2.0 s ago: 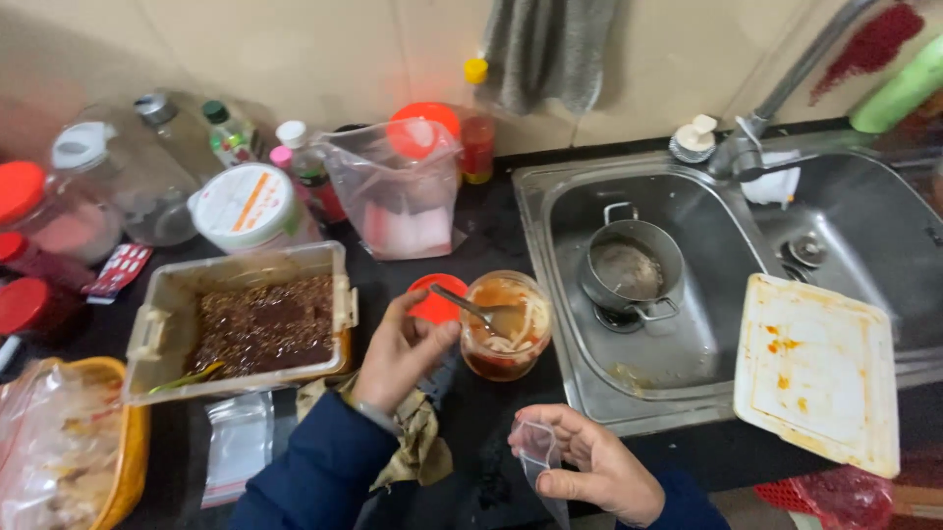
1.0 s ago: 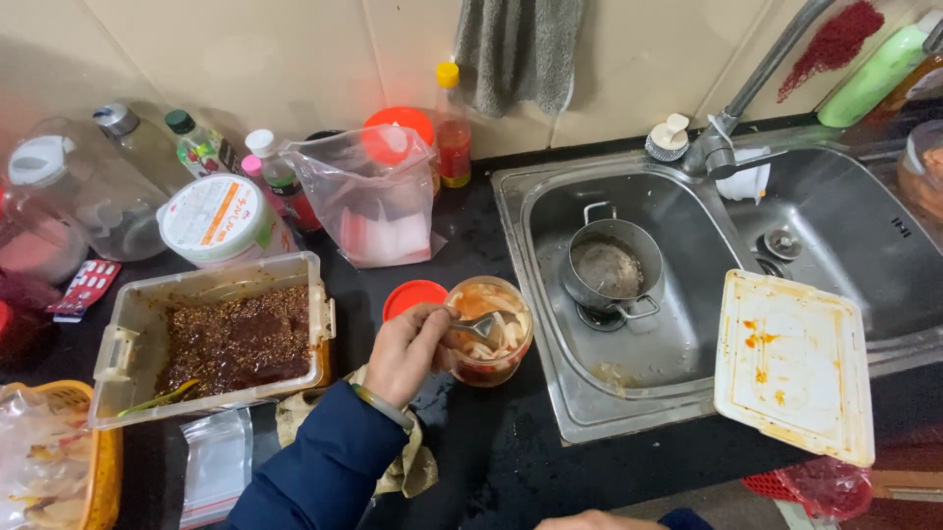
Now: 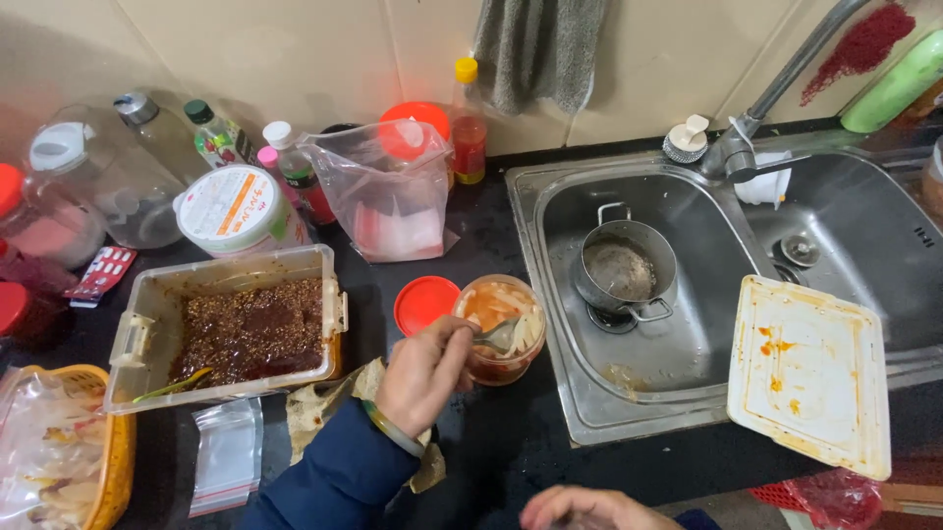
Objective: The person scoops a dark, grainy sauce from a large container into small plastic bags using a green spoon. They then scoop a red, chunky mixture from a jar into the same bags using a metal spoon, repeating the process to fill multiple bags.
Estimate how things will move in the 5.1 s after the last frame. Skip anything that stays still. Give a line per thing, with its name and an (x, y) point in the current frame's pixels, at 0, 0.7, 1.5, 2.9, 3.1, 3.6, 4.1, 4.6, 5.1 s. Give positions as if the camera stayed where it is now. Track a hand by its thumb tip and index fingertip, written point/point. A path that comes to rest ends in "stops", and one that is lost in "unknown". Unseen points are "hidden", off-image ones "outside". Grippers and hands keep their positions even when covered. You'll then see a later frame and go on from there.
metal spoon: (486, 336) (489, 332) (437, 302) (426, 253) (439, 276) (447, 295) (454, 301) (444, 317) (436, 312)
small clear zip bag: (567, 523) (611, 431) (581, 363) (556, 341) (553, 332) (545, 332) (537, 334) stops
left hand: (466, 330)/(477, 337) (467, 327)/(481, 334) (390, 293)/(413, 298) (353, 212)/(400, 229) (381, 241)/(422, 258) (417, 272)/(442, 287) (418, 279)/(445, 294) (402, 302)/(424, 307) (398, 298)/(422, 301)
right hand: outside/(541, 528) (634, 423)/(587, 374) (569, 382)/(570, 319) (526, 357)/(545, 291) (529, 366)/(555, 296) (525, 361)/(554, 290) (521, 364)/(548, 293) (510, 364)/(536, 287) (520, 361)/(533, 289)

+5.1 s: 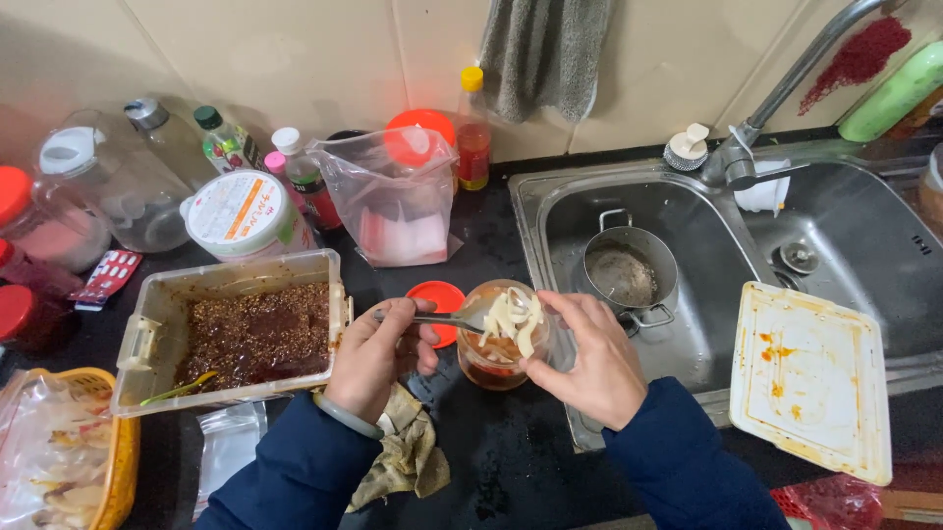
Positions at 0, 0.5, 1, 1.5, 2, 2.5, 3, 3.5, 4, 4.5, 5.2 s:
metal spoon: (445, 317) (472, 304) (471, 301) (471, 297) (470, 293) (500, 292) (523, 315) (482, 326) stops
small clear zip bag: (542, 336) (511, 337) (524, 322) (537, 318) (554, 295) (545, 325) (545, 356) (559, 336) (545, 349) (542, 429) (585, 401)
left hand: (407, 302)/(431, 306) (465, 276)/(476, 312) (522, 236)/(495, 252) (554, 242)/(517, 261) (419, 256)/(443, 277) (475, 283)/(491, 283) (512, 352)/(517, 337) (466, 308)/(433, 273) (534, 323)/(528, 320) (427, 340)/(448, 318) (468, 308)/(468, 310)
right hand: (529, 366)/(542, 295) (499, 361)/(505, 295) (504, 343)/(531, 278) (505, 337)/(543, 275) (536, 316)/(566, 262) (523, 345)/(554, 277) (529, 345)/(535, 290) (539, 361)/(565, 297) (528, 372)/(553, 306) (523, 456)/(535, 402) (606, 408)/(598, 342)

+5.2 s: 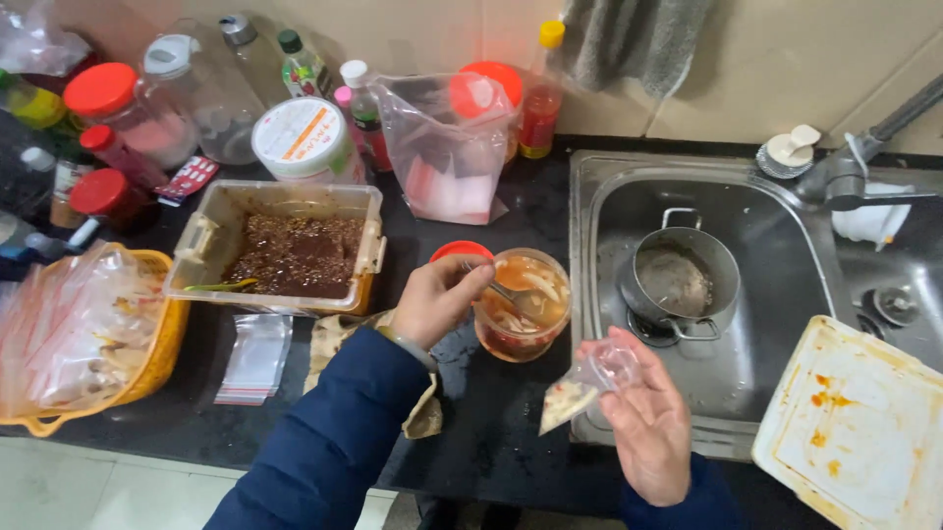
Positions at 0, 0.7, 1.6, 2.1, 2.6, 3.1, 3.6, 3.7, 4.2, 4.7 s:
metal spoon: (508, 293) (493, 276) (524, 297) (523, 296) (519, 303) (460, 244) (537, 293) (528, 265) (495, 280) (495, 280)
small clear zip bag: (585, 386) (628, 371) (602, 385) (600, 390) (587, 378) (575, 336) (558, 326) (562, 324) (531, 384) (453, 395)
left hand: (490, 268)/(492, 272) (479, 258)/(485, 264) (510, 285)/(515, 290) (501, 281)/(512, 288) (497, 287)/(509, 292) (417, 220)/(440, 233) (521, 327)/(525, 309) (496, 293)/(513, 270) (424, 260)/(429, 234) (246, 249)/(249, 252)
right hand: (605, 398)/(615, 331) (625, 385)/(649, 328) (596, 398)/(632, 342) (588, 403)/(622, 349) (574, 390)/(605, 337) (551, 355)/(587, 303) (534, 346)/(580, 293) (536, 350)/(585, 290) (559, 395)/(552, 320) (458, 428)/(472, 350)

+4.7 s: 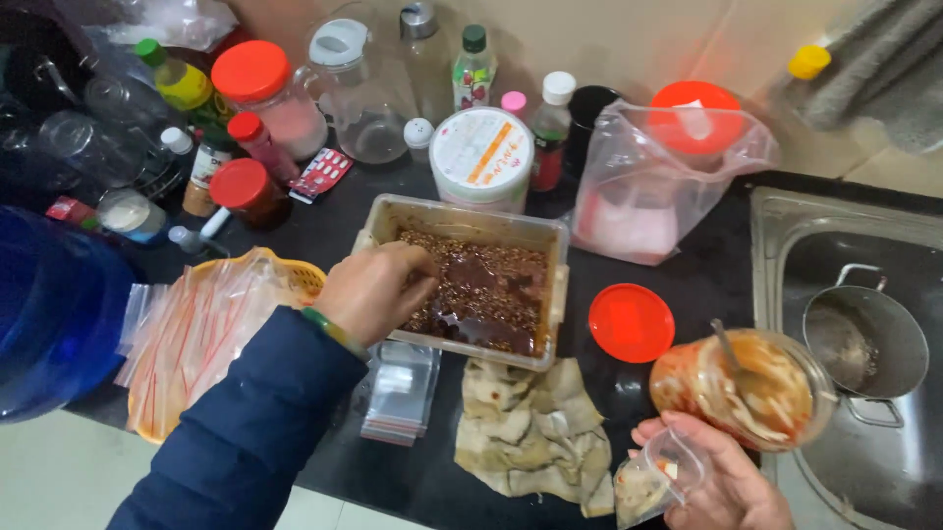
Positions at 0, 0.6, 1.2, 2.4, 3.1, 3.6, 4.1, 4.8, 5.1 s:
green plastic spoon: hidden hidden (409, 287) (511, 430) (392, 304) (384, 309) stops
small clear zip bag: (654, 478) (597, 455) (573, 414) (549, 374) (531, 377) (504, 384) (494, 407) (348, 451) hidden
left hand: (430, 280)/(429, 283) (418, 291)/(400, 297) (383, 259)/(395, 272) (449, 503)/(465, 497) (383, 301)/(380, 298) (498, 383)/(506, 370) (473, 403)/(473, 406) (298, 456)/(308, 435) (223, 384)/(137, 361)
right hand: (670, 525)/(672, 426) (593, 485)/(604, 414) (568, 443)/(583, 369) (522, 419)/(561, 329) (513, 415)/(543, 337) (535, 401)/(547, 330) (530, 385)/(526, 380) (401, 445)/(393, 395) (525, 422)/(521, 411)

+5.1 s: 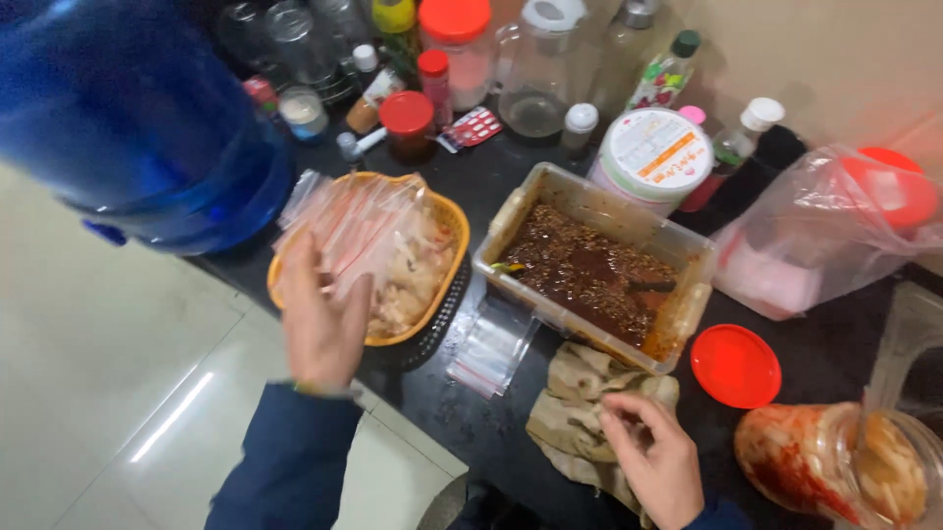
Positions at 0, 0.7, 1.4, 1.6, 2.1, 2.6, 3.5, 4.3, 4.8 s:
small clear zip bag: hidden hidden (496, 346) (495, 348) (526, 393) (580, 450) (630, 521) outside outside
left hand: (366, 280)/(311, 235) (590, 427)/(588, 431) (483, 365)/(469, 364) (492, 381)/(467, 381) (530, 429)/(530, 402) (563, 463)/(577, 461) outside outside/(753, 520) outside
right hand: (607, 418)/(604, 407) (622, 434)/(631, 433) (578, 453)/(573, 448) (537, 434)/(532, 438) (538, 414)/(524, 413) (574, 461)/(574, 470) outside outside outside

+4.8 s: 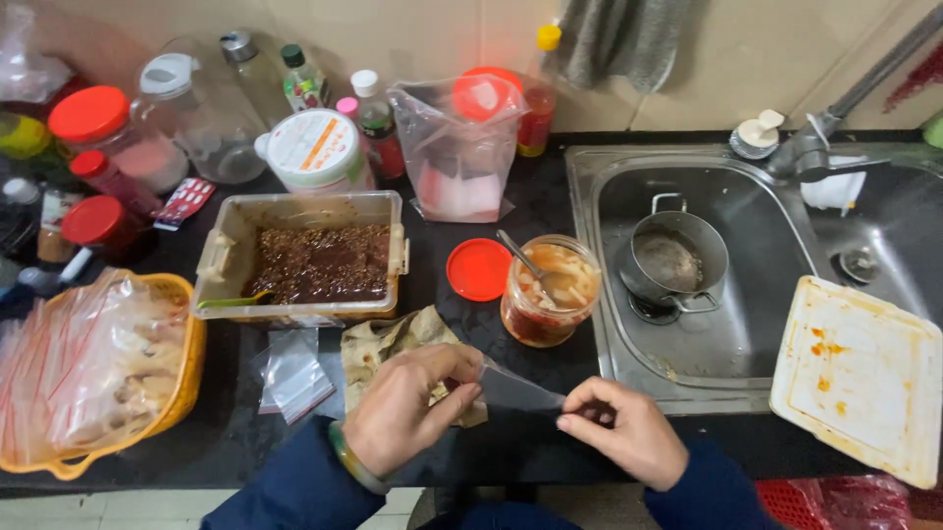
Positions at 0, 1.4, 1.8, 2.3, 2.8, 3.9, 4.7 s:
metal spoon: (529, 264) (550, 263) (543, 276) (535, 284) (526, 287) hidden (581, 208)
small clear zip bag: (519, 392) (638, 401) (640, 392) (635, 374) (624, 355) (602, 281) (598, 273)
left hand: (476, 386)/(469, 391) (540, 251)/(542, 257) (525, 252)/(535, 272) (508, 263)/(522, 279) (498, 276)/(513, 286) (631, 211)/(601, 221) (553, 193)/(566, 199)
right hand: (560, 422)/(568, 417) (632, 416)/(641, 366) (635, 407)/(645, 356) (622, 385)/(636, 339) (611, 367)/(629, 318) (563, 288)/(601, 241) (575, 286)/(614, 237)

